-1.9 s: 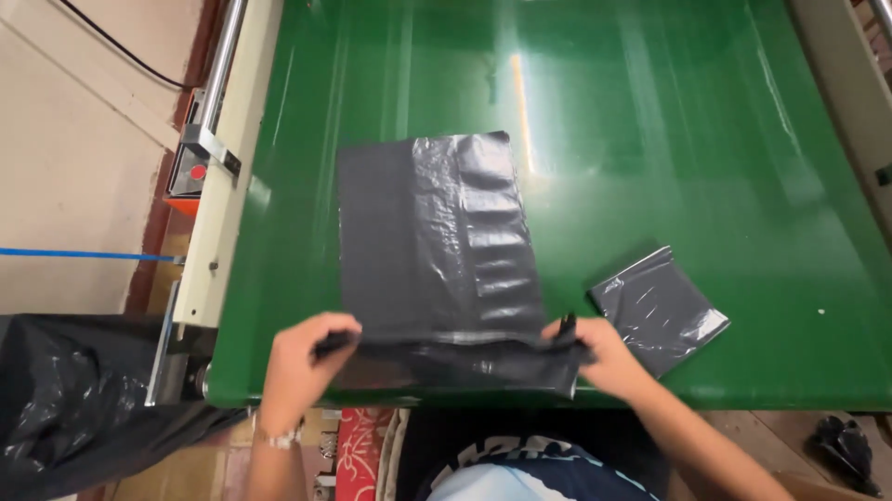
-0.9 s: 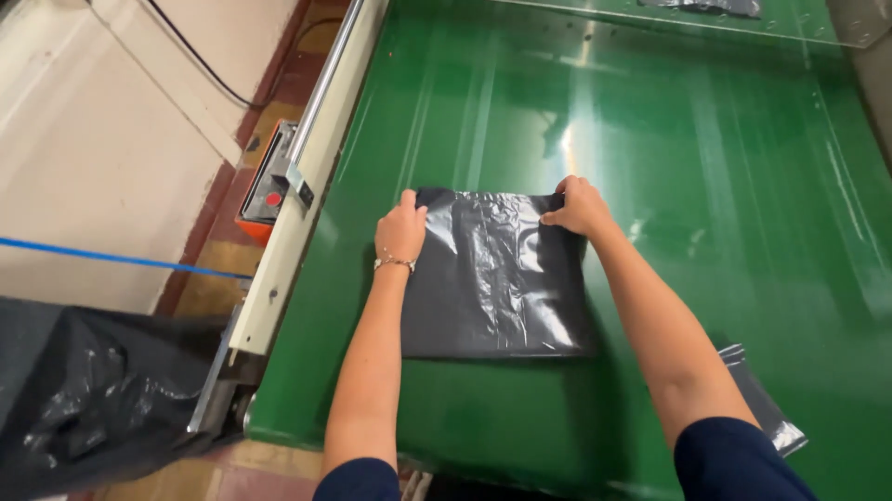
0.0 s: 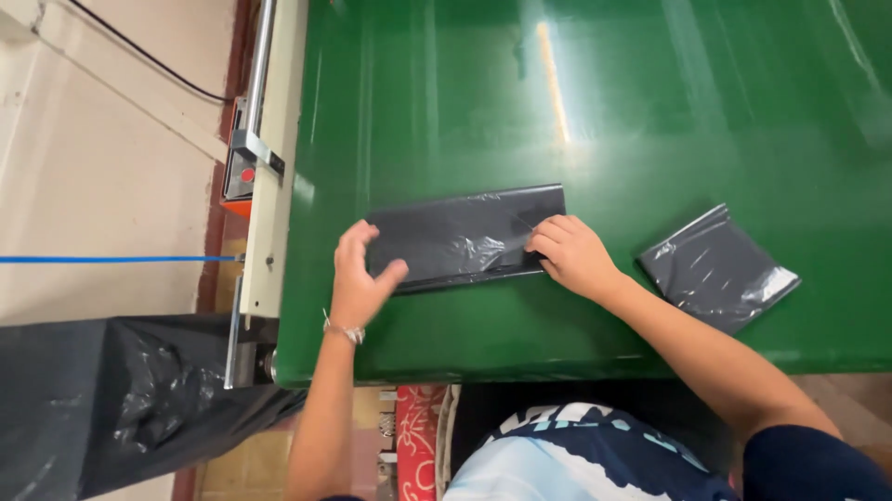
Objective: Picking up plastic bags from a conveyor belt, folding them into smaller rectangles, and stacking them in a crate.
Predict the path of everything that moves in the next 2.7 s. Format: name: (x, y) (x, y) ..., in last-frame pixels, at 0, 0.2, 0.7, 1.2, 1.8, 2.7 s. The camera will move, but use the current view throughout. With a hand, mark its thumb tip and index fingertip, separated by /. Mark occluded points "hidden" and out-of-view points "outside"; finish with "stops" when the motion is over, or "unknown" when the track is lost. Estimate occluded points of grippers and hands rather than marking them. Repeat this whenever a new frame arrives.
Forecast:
black plastic bag: (464, 239) (478, 237) (530, 247) (553, 240) (809, 272) outside
folded black plastic bag: (719, 270) (719, 270) (719, 270) (719, 270) (719, 270) (788, 325)
left hand: (406, 267)/(377, 236) (424, 299)/(414, 280) (480, 332)/(458, 331) (482, 236)/(465, 243) (638, 247)/(621, 233) (799, 282)/(810, 263)
right hand: (539, 252)/(538, 251) (542, 258)/(542, 254) (480, 325)/(465, 305) (544, 268)/(534, 253) (688, 297)/(748, 257) (831, 298)/(878, 250)

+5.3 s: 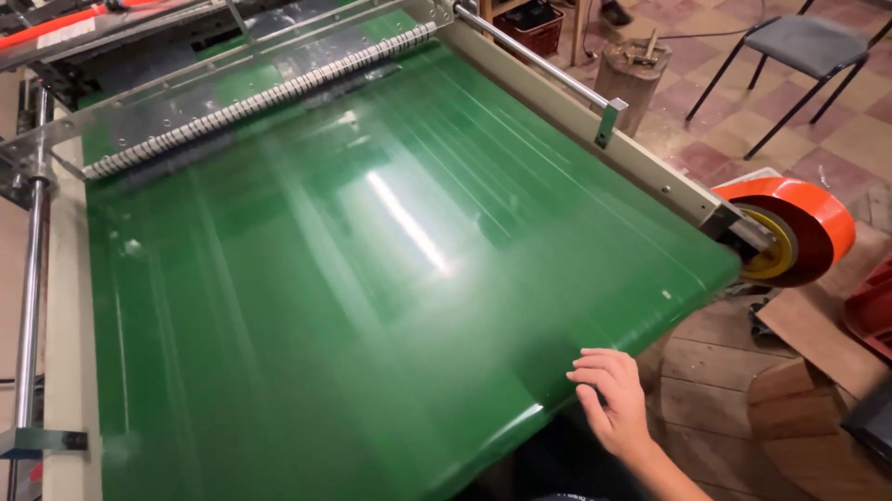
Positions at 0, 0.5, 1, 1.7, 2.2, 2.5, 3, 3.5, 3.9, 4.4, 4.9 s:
black plastic bag: hidden (392, 125) (392, 125) (484, 251) (482, 242) (498, 294) (484, 303) (482, 289) (470, 296) (474, 285) (479, 313)
right hand: (581, 385)/(571, 380) (583, 389)/(574, 389) (591, 356)/(591, 347) (599, 288)/(626, 274) (609, 254)/(608, 236) (651, 316)/(615, 314) (563, 265)/(573, 253) (522, 220)/(529, 217) (512, 221)/(518, 202) (512, 222)/(509, 213) (552, 303)/(552, 301)

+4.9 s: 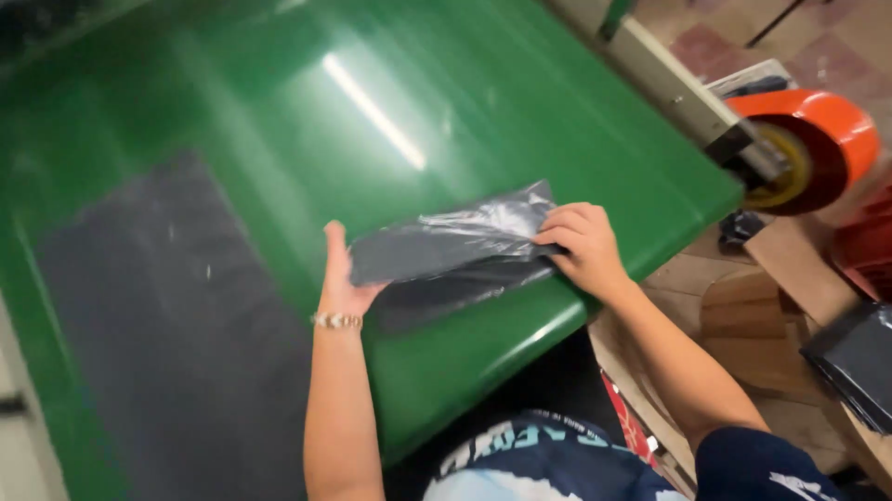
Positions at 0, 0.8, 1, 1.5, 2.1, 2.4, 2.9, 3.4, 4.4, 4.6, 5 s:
black plastic bag: (453, 253) (458, 264) (452, 254) (470, 259) (502, 263) (511, 258) (516, 253) stops
black plastic bag: (174, 341) (174, 341) (174, 341) (174, 341) (174, 341) (174, 341) (174, 341) (44, 484) outside outside outside
left hand: (337, 224)/(390, 230) (464, 266)/(437, 228) (445, 301)/(407, 249) (433, 327)/(425, 332) (443, 260)/(441, 267) (467, 252)/(453, 255) (420, 352)/(388, 312) (338, 470)/(304, 439) (310, 461)/(297, 454) (297, 447)/(287, 449) (280, 474)/(264, 467)
right hand: (537, 242)/(537, 240) (434, 277)/(440, 217) (476, 260)/(483, 200) (452, 336)/(441, 292) (522, 297)/(506, 304) (528, 279)/(521, 283) (459, 365)/(458, 347) (321, 428)/(298, 404) (339, 402)/(290, 366) (324, 416)/(260, 406) (281, 426)/(265, 403)

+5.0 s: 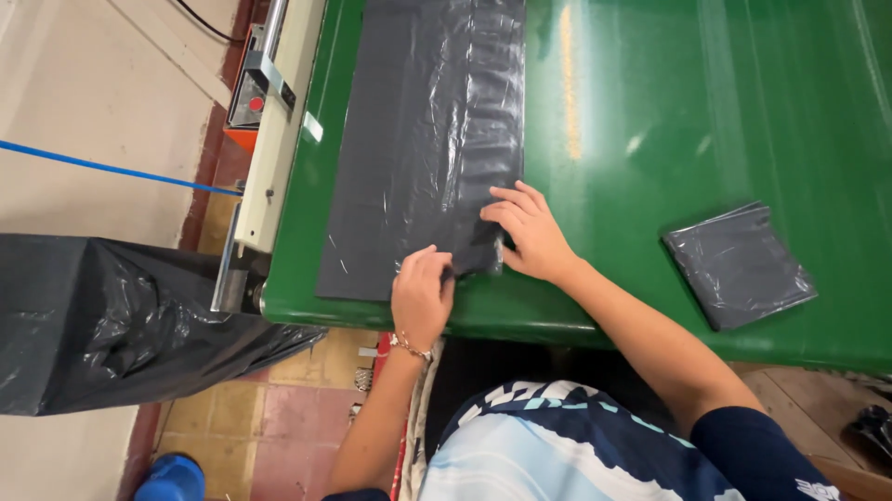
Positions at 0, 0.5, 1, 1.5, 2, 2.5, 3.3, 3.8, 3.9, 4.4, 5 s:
black plastic bag: (739, 266) (739, 266) (739, 266) (739, 266) (739, 266) (739, 266) (739, 266) (739, 266) (739, 266) (734, 268) (883, 394)
black plastic bag: (429, 143) (448, 153) (487, 169) (478, 162) (473, 171) (480, 185) (521, 202) (658, 225) (730, 238) (782, 257) outside
left hand: (450, 278)/(450, 262) (336, 283)/(348, 259) (403, 154)/(400, 144) (413, 108)/(392, 78) (348, 125)/(404, 143) (424, 250)/(411, 221) (477, 155)/(475, 174) (636, 203)/(626, 186) (696, 210)/(675, 196) (754, 232)/(726, 206) outside
right hand: (485, 243)/(483, 218) (525, 229)/(497, 227) (564, 206)/(557, 168) (529, 89)/(553, 56) (527, 129)/(526, 125) (540, 216)/(541, 215) (535, 235)/(529, 227) (647, 260)/(692, 248) (723, 266)/(793, 242) (781, 284)/(854, 268) outside

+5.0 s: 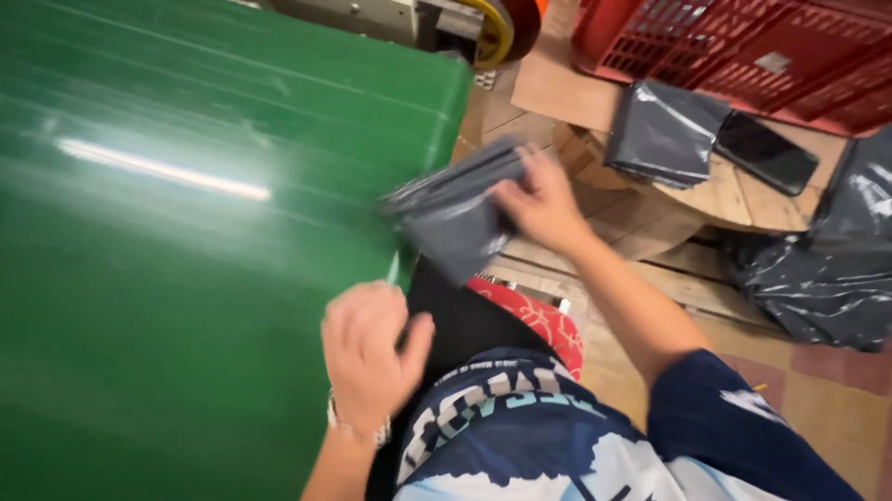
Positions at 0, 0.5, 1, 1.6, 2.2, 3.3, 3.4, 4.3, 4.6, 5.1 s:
black plastic bag: (453, 220) (683, 134) (663, 134) hidden hidden hidden hidden hidden hidden hidden
black plastic bag: (453, 202) (685, 122) (662, 125) (636, 154) hidden hidden hidden hidden hidden hidden
black plastic bag: hidden hidden hidden hidden hidden hidden hidden (63, 333) (54, 382) outside
left hand: (425, 317)/(402, 304) (438, 396)/(438, 390) (437, 384)/(436, 378) (366, 449)/(367, 438) unknown
right hand: (498, 184)/(494, 161) (713, 119)/(721, 107) (623, 127)/(652, 87) (593, 109)/(602, 91) (339, 309)/(334, 313) (332, 267)/(328, 260) (338, 230)/(333, 215) (315, 150)/(307, 109) (367, 179)/(349, 176) (314, 257)/(317, 247)

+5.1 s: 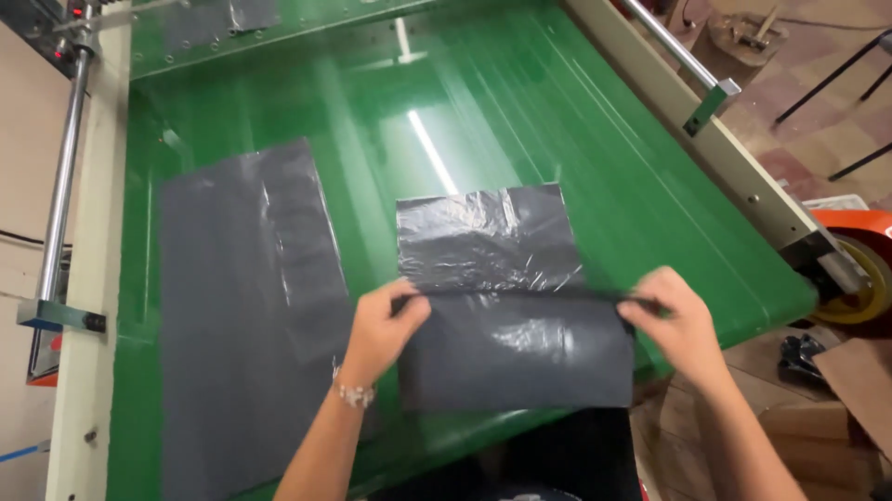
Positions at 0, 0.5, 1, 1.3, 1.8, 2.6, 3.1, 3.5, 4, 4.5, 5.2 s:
black plastic bag: (505, 299) (487, 257) (484, 255) (485, 255) (488, 287) (507, 294) (510, 295) (539, 298) (541, 293) (530, 303) (530, 303)
black plastic bag: (254, 320) (254, 320) (254, 320) (254, 320) (254, 320) (254, 320) (254, 320) (254, 320) (254, 320) (254, 320) (240, 306)
left hand: (429, 302)/(419, 302) (417, 264)/(400, 243) (424, 266)/(404, 235) (486, 307)/(471, 263) (459, 315)/(443, 281) (491, 315)/(473, 272) (445, 357)/(436, 360) (470, 262)/(488, 298) (504, 284)/(484, 272) (365, 451)/(317, 400) (286, 426)/(282, 398)
right hand: (614, 307)/(624, 304) (562, 197)/(570, 200) (531, 194)/(543, 167) (527, 195)/(534, 184) (568, 295)/(564, 289) (480, 311)/(497, 260) (472, 371)/(463, 320) (547, 348)/(531, 345) (595, 330)/(585, 316) (396, 379)/(380, 344) (330, 367)/(316, 379)

